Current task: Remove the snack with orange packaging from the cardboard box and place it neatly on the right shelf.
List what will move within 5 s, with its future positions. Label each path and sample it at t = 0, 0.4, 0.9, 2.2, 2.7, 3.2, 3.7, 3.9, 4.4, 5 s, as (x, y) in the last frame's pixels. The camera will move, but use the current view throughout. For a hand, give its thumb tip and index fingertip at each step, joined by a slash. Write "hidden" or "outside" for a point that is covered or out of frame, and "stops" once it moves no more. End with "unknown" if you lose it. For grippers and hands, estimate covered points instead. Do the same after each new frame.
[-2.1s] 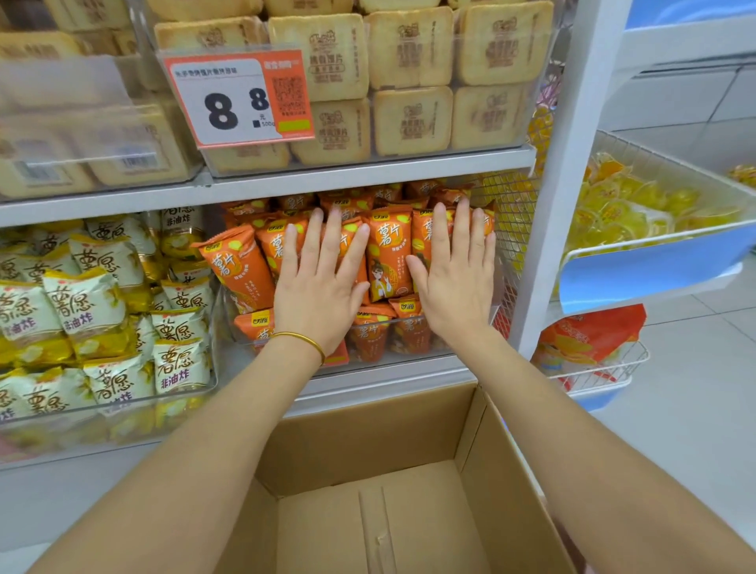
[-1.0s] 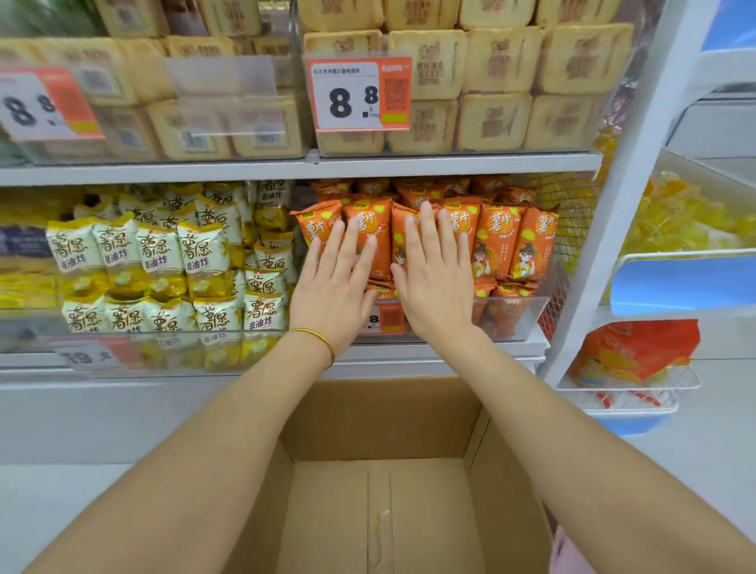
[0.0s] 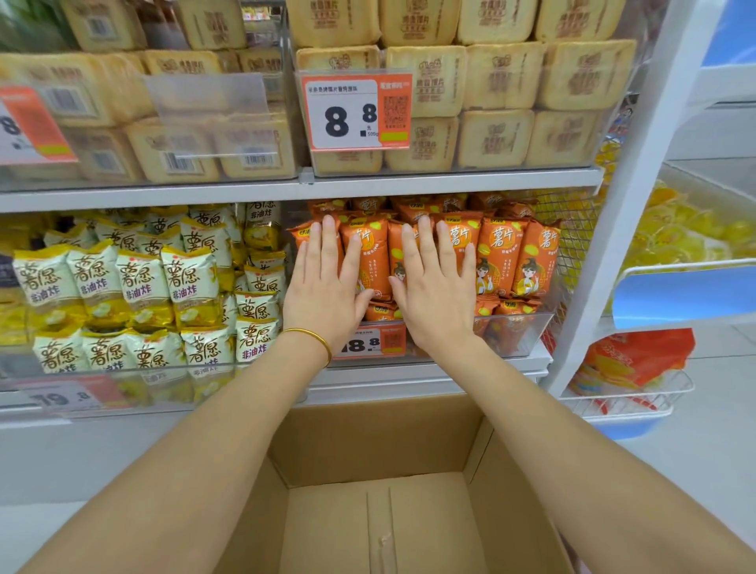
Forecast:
clear bin of yellow-and-white snack packs: (148, 314) (148, 314) (148, 314) (148, 314) (148, 314) (155, 309) (166, 298) (170, 290) (176, 294) (184, 303)
left hand: (372, 282)/(350, 224) (362, 286)/(350, 232) (146, 313)/(124, 259) (153, 279)/(140, 234) (136, 287)/(121, 244) (139, 347)/(133, 352) (135, 344)/(141, 340) (134, 336)/(143, 328) (150, 339)/(154, 336) (183, 307)/(181, 270)
right hand: (395, 276)/(414, 227) (391, 277)/(403, 232) (181, 277)/(236, 238) (211, 218)/(227, 223) (188, 260)/(232, 235) (180, 354)/(213, 361) (204, 337)/(221, 340) (203, 323)/(222, 325) (210, 333)/(231, 335) (198, 290)/(199, 245)

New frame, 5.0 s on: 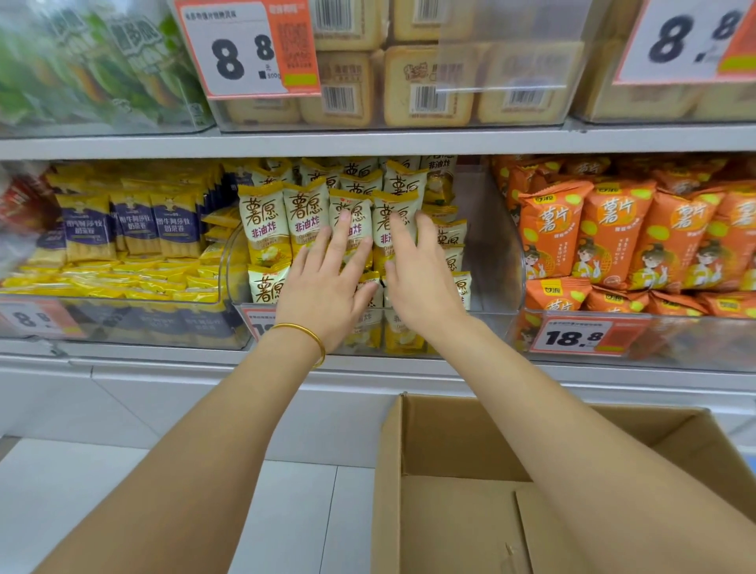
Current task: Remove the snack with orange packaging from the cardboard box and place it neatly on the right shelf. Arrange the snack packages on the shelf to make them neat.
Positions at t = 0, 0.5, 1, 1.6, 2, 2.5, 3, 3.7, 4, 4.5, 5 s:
open brown cardboard box: (526, 497) (526, 497) outside outside outside hidden hidden hidden hidden hidden hidden
left hand: (377, 276)/(365, 235) (452, 422)/(437, 390) outside/(405, 506) outside unknown
right hand: (391, 258)/(394, 207) (561, 421)/(548, 370) outside outside/(690, 559) outside/(491, 521) unknown

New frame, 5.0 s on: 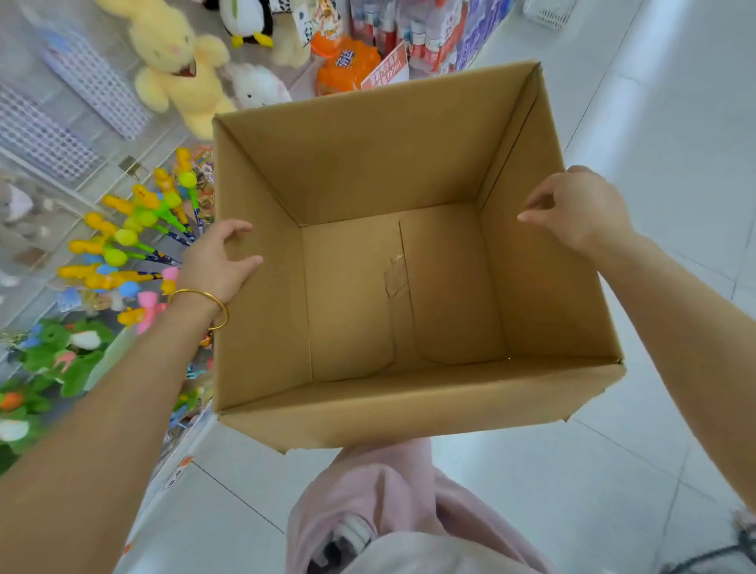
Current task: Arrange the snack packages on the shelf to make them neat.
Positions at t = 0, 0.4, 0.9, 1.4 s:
open brown cardboard box: (402, 266) (425, 154) (426, 209) (396, 234)
left hand: (259, 256)/(251, 224) (330, 174)/(318, 161) (385, 253)/(366, 246) (366, 276)/(349, 269)
right hand: (522, 212)/(527, 206) (497, 94)/(504, 91) (446, 154)/(448, 154) (420, 191)/(421, 187)

